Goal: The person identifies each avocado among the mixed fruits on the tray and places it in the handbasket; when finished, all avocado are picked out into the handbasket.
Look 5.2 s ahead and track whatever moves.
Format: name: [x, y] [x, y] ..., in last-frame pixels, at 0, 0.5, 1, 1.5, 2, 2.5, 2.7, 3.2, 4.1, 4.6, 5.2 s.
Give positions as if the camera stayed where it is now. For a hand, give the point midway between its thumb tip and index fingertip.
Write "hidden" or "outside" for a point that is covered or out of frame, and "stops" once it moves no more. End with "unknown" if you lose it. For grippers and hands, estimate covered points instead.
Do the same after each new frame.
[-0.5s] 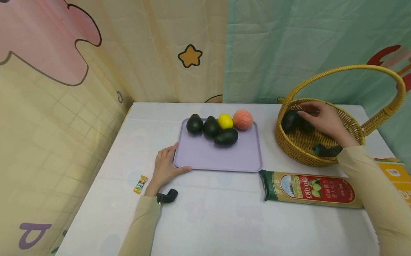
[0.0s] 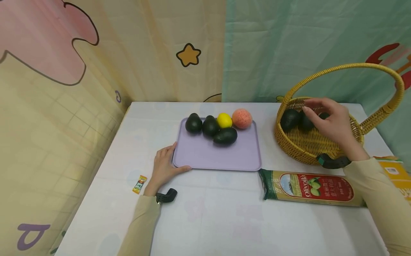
right hand: [306, 105] [286, 117] [252, 131] [233, 133] [228, 134] [225, 134] [225, 135] [223, 136] [223, 140] [225, 141] [229, 135]

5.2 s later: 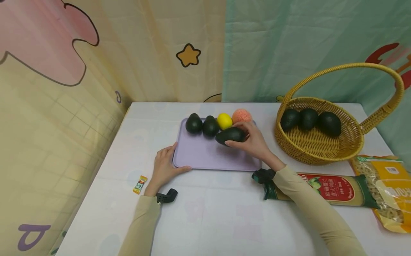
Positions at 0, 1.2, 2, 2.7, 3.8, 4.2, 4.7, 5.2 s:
dark green avocado: [231, 136] [262, 117] [307, 111] [309, 117] [302, 130] stops
right hand: [229, 135] [263, 115] [310, 108] [309, 117] [299, 130] [300, 129] [301, 129] [303, 124]

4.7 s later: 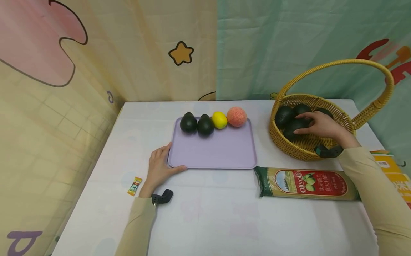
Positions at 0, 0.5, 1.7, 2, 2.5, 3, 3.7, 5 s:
right hand: [295, 126] [297, 121] [291, 110] [269, 116] [232, 122] [206, 126] [198, 126] [198, 129]

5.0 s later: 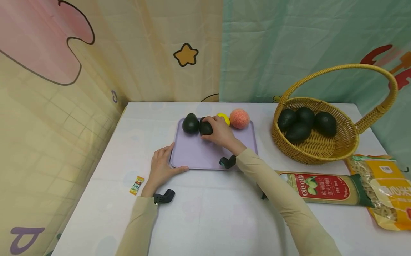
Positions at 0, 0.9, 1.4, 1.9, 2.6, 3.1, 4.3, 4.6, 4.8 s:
dark green avocado: [207, 127] [208, 132] [210, 135] [212, 137] [218, 128] [226, 122] [280, 111] [302, 111] [313, 113]
right hand: [201, 130] [201, 134] [202, 136] [205, 137] [214, 128] [224, 120] [285, 106] [308, 105] [322, 106]

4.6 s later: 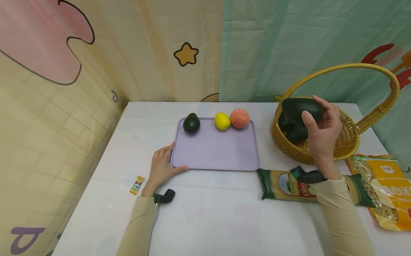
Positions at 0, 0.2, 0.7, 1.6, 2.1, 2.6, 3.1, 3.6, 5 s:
dark green avocado: [303, 111] [314, 113] [326, 119] [320, 139] [318, 144] stops
right hand: [309, 105] [323, 106] [330, 110] [324, 129] [325, 135] [322, 136] [323, 136] [323, 135] [328, 131]

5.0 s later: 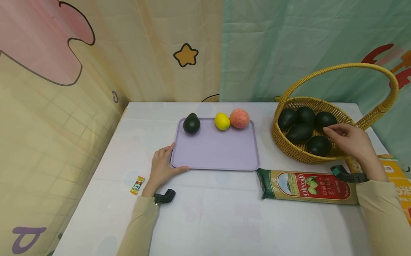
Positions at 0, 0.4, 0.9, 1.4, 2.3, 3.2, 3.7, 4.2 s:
dark green avocado: [191, 124] [191, 124] [191, 124] [191, 124] [191, 124] [191, 123] [192, 127] [194, 132]
right hand: [328, 130] [327, 124] [322, 116] [289, 117] [201, 119] [185, 120] [187, 124] [187, 129]

